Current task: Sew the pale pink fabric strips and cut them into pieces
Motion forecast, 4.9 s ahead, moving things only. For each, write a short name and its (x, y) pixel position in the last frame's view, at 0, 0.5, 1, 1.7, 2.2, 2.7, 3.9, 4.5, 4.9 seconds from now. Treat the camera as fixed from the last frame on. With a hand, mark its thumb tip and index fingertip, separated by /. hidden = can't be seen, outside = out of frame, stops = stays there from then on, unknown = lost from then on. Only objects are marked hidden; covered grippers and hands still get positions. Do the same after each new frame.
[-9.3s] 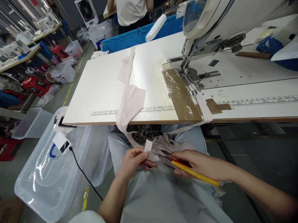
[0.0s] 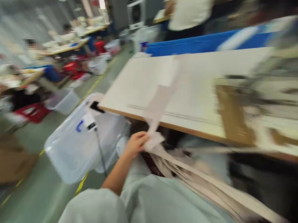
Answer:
scissors with yellow and red handles: hidden hidden (214, 187) (197, 177) (195, 177) (191, 175) (226, 190) (212, 186) (208, 186)
long pale pink sewn fabric strip: (157, 107) (169, 116) (174, 116) (175, 118) (176, 118) (175, 118) (162, 106) (166, 106) (165, 106)
left hand: (144, 135)/(145, 139) (162, 152)/(156, 154) (174, 159)/(168, 163) (172, 159)/(168, 166) (171, 159)/(168, 166) (172, 160)/(168, 167) (176, 165)/(174, 166) (183, 163)/(177, 171) (180, 166)/(173, 171)

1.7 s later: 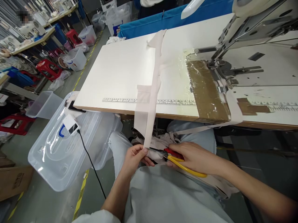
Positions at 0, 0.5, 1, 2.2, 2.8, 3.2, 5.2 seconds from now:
scissors with yellow and red handles: (174, 157) (173, 158) (170, 157) (198, 164) (186, 163) (183, 163) hidden
long pale pink sewn fabric strip: (149, 104) (150, 103) (150, 104) (135, 94) (138, 93) (138, 93) (143, 94)
left hand: (149, 147)/(148, 153) (148, 147)/(148, 154) (149, 148)/(148, 154) (152, 151)/(153, 152) (158, 149)/(156, 156) (156, 151)/(152, 158) (145, 67)/(143, 68)
right hand: (165, 162)/(180, 159) (164, 162)/(180, 159) (162, 157)/(174, 157) (185, 165)/(198, 169) (175, 167)/(187, 166) (171, 168)/(187, 165) unknown

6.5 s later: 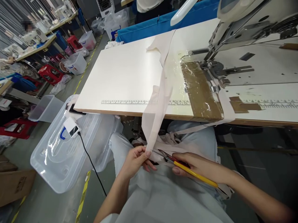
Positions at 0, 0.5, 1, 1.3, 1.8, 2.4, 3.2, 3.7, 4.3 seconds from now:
scissors with yellow and red handles: (181, 165) (177, 162) (177, 163) (173, 162) (188, 165) (213, 169) (186, 167) (185, 168) (182, 167)
long pale pink sewn fabric strip: (157, 104) (159, 104) (160, 105) (159, 105) (162, 95) (132, 92) stops
left hand: (153, 150)/(151, 155) (154, 151)/(151, 156) (154, 152)/(151, 157) (156, 153)/(152, 157) (152, 133)/(149, 128) (130, 144)/(131, 144) (160, 150)/(157, 156) (159, 150)/(155, 157) (162, 152)/(156, 158)
right hand: (170, 167)/(181, 169) (168, 165)/(183, 164) (171, 163)/(181, 166) (167, 164)/(177, 163) unknown

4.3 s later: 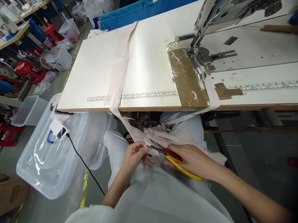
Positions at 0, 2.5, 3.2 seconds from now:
scissors with yellow and red handles: (172, 157) hidden (175, 151)
long pale pink sewn fabric strip: (117, 88) (144, 90) (143, 93)
left hand: (152, 146)/(148, 152) (152, 144)/(148, 145) (150, 144)/(147, 147)

